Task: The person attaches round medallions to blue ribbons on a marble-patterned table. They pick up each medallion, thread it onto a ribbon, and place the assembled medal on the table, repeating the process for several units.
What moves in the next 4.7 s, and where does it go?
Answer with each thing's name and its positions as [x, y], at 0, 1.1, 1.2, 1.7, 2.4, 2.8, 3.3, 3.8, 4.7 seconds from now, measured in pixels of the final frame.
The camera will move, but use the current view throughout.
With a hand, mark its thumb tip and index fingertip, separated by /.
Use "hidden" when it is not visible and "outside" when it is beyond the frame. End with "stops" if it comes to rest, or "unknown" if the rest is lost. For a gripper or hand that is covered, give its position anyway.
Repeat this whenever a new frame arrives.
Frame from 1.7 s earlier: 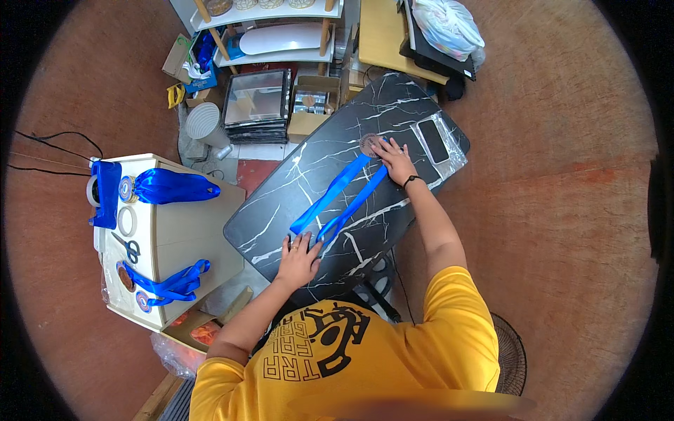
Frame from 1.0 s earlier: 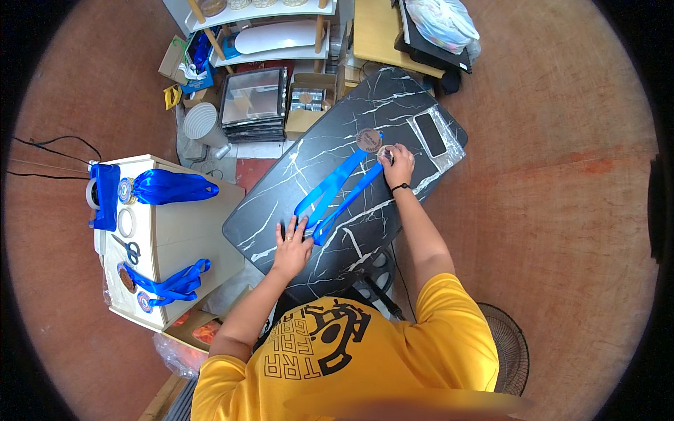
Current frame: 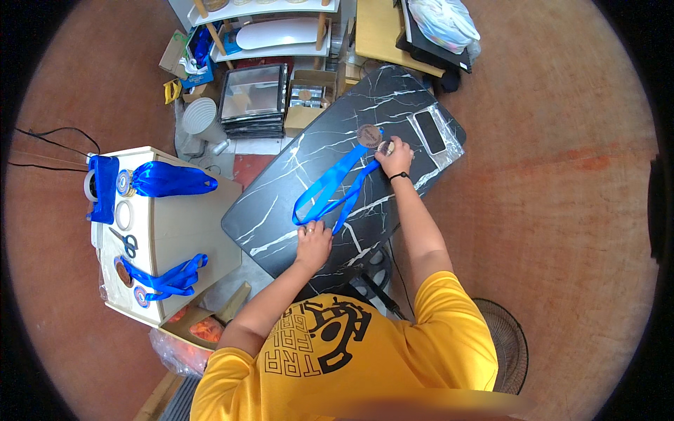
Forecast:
copper medal with blue ribbon: [123, 273] [123, 273] [123, 273] [123, 273] [124, 272] [125, 266] [127, 270] [124, 299] [205, 297]
blue-faced bronze medal with blue ribbon: hidden hidden hidden hidden [120, 257] [122, 255] [127, 257] [140, 266] [183, 291]
left hand: [331, 240]/[328, 234] [335, 260]/[338, 240] [325, 248]/[321, 225] [229, 254]/[212, 250] [137, 264]/[121, 274] [142, 266]/[120, 257] [136, 266]/[121, 256] [126, 287]/[123, 272] [178, 289]/[177, 270]
right hand: [379, 154]/[392, 138] [378, 156]/[392, 146] [381, 155]/[395, 146] [405, 180]/[415, 171] [389, 183]/[395, 174] [387, 187]/[391, 177] [372, 197]/[375, 188] [258, 246]/[256, 236] [208, 280]/[207, 270]

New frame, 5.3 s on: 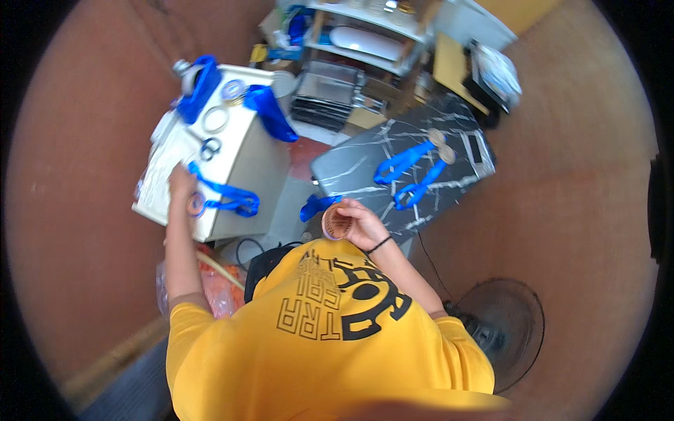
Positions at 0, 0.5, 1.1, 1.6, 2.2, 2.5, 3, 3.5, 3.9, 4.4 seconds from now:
bronze medal with blue ribbon: [436, 138] [436, 138] [436, 138] [436, 138] [436, 138] [436, 138] [436, 138] [429, 140] [425, 140] [425, 127]
silvery medal with blue ribbon: [185, 175] [190, 172] [370, 192] [403, 168] [445, 186] [483, 194] [443, 178] [414, 193] [413, 189] [413, 185]
copper medal with blue ribbon: [337, 221] [372, 237] [394, 230] [386, 214] [396, 204] [415, 205] [446, 184] [433, 191] [433, 186] [435, 181]
left hand: [193, 172]/[186, 164] [189, 174]/[184, 169] [344, 204]/[342, 203] [377, 242]/[371, 212] [380, 206]/[384, 207] [393, 210]/[398, 209] [415, 203]/[416, 202] [399, 213]/[395, 214] [400, 208]/[396, 212] [401, 204]/[398, 207]
right hand: [341, 206]/[339, 202] [362, 210]/[364, 220] [371, 191]/[365, 186] [407, 183]/[402, 187] [440, 201]/[438, 204] [476, 212]/[475, 212] [438, 189]/[433, 185] [435, 138]/[442, 135] [431, 135]/[436, 134] [430, 124]/[434, 120]

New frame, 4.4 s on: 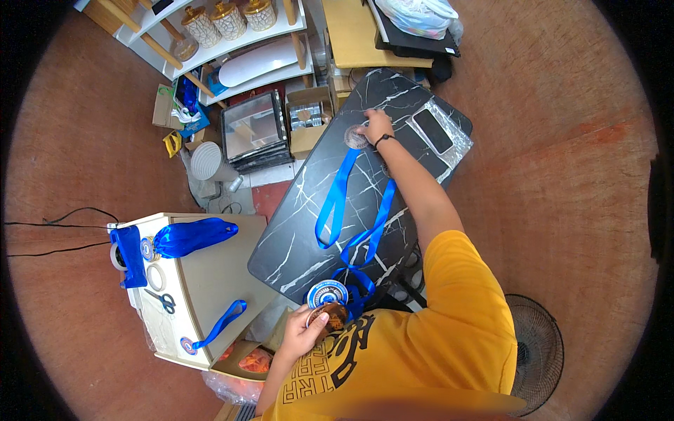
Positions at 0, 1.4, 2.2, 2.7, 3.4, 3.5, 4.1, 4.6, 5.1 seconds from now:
pale gold medal with blue ribbon: hidden [392, 165] [374, 147] stops
silvery medal with blue ribbon: [327, 295] [331, 298] [328, 298] [329, 299] [336, 305] [336, 307] [363, 255] [359, 251] [358, 253]
copper medal with blue ribbon: [330, 317] [329, 320] [329, 320] [329, 320] [335, 327] [335, 329] [356, 269] stops
left hand: [326, 316]/[330, 312] [329, 319]/[331, 315] [327, 320]/[329, 317] [327, 320]/[329, 319] [334, 326]/[337, 322] [335, 327]/[337, 323] [359, 267]/[352, 271] stops
right hand: [361, 129]/[363, 120] [403, 156]/[408, 154] [384, 135]/[387, 134] [378, 161]/[372, 152] [325, 232]/[318, 230] [322, 234]/[314, 232] [374, 157]/[384, 146] [371, 153]/[381, 142] [371, 153]/[381, 140]

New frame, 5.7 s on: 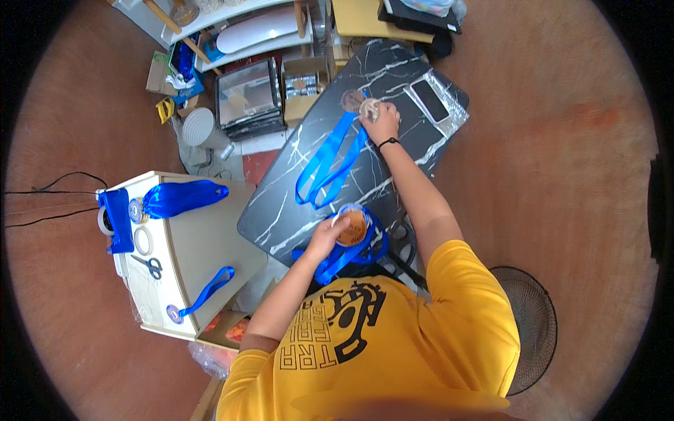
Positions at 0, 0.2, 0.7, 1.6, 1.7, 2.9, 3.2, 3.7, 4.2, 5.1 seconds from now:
silvery medal with blue ribbon: [353, 209] [344, 202] [346, 206] [351, 251] [353, 248] [396, 269] [442, 148] [393, 123] stops
copper medal with blue ribbon: [351, 227] [340, 225] [338, 249] [326, 279] [326, 280] [386, 273] [377, 268] [347, 229] [343, 220] [315, 263]
left hand: [347, 219]/[353, 224] [334, 217]/[343, 214] [331, 241]/[339, 232] [317, 267]/[329, 253] [319, 268]/[328, 255] [389, 268]/[398, 254] [380, 260]/[383, 255] [345, 222]/[350, 221] [342, 212]/[346, 212] [316, 254]/[319, 249]
right hand: [363, 120]/[375, 107] [356, 151]/[356, 146] [356, 197]/[349, 200] [374, 253]/[369, 251] [376, 253]/[373, 242] [412, 277]/[412, 257] [450, 157]/[449, 147] [397, 123]/[402, 123] [393, 121]/[401, 122] [367, 164]/[368, 159]

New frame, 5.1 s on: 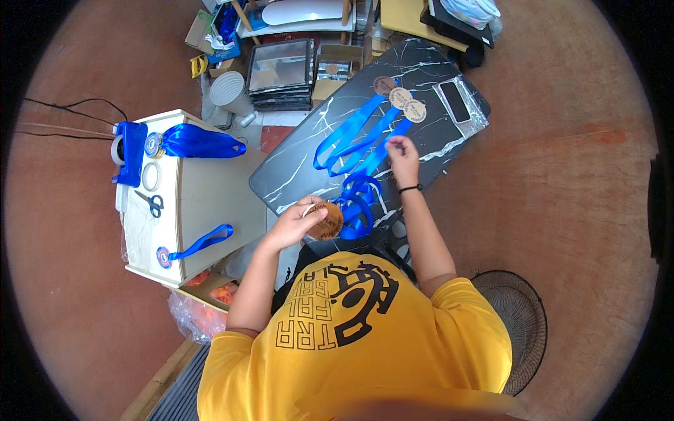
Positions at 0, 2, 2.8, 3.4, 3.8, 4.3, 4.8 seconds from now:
copper medal with blue ribbon: [323, 220] [272, 315] [346, 225] stops
left hand: [326, 212]/[329, 210] [271, 310]/[276, 305] [334, 201]/[320, 203] [347, 176]/[339, 177] [350, 172]/[347, 168] [338, 163]/[335, 161] [324, 166]/[317, 158]
right hand: [387, 145]/[389, 140] [354, 161]/[355, 157] [349, 227]/[347, 215] [360, 201]/[362, 199] [388, 135]/[384, 126] [383, 136]/[376, 131] [380, 134]/[377, 131]

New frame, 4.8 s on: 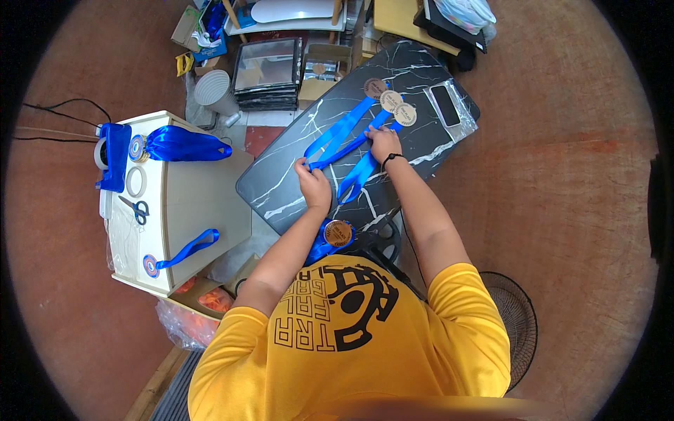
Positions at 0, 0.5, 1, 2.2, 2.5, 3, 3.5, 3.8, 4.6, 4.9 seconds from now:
copper medal with blue ribbon: [337, 233] [337, 233] [337, 233] [337, 233] [337, 233] [337, 233] [339, 234] [340, 229] [302, 237] [303, 234]
blue-faced bronze medal with blue ribbon: hidden hidden hidden hidden hidden hidden hidden hidden [298, 230] [268, 235]
left hand: [312, 170]/[306, 161] [324, 168]/[319, 158] [326, 188]/[311, 169] [332, 187]/[338, 172] [333, 188]/[338, 173] [309, 199]/[312, 184] [317, 219]/[320, 208] [331, 228]/[333, 222] [294, 230]/[293, 229] [257, 237]/[256, 231]
right hand: [370, 137]/[366, 134] [370, 136]/[367, 133] [370, 137]/[367, 133] [387, 170]/[381, 165] [387, 171]/[381, 166] [359, 215]/[360, 208] [345, 235]/[349, 223] [346, 223]/[346, 215] [314, 225]/[312, 203] [310, 226]/[307, 201]

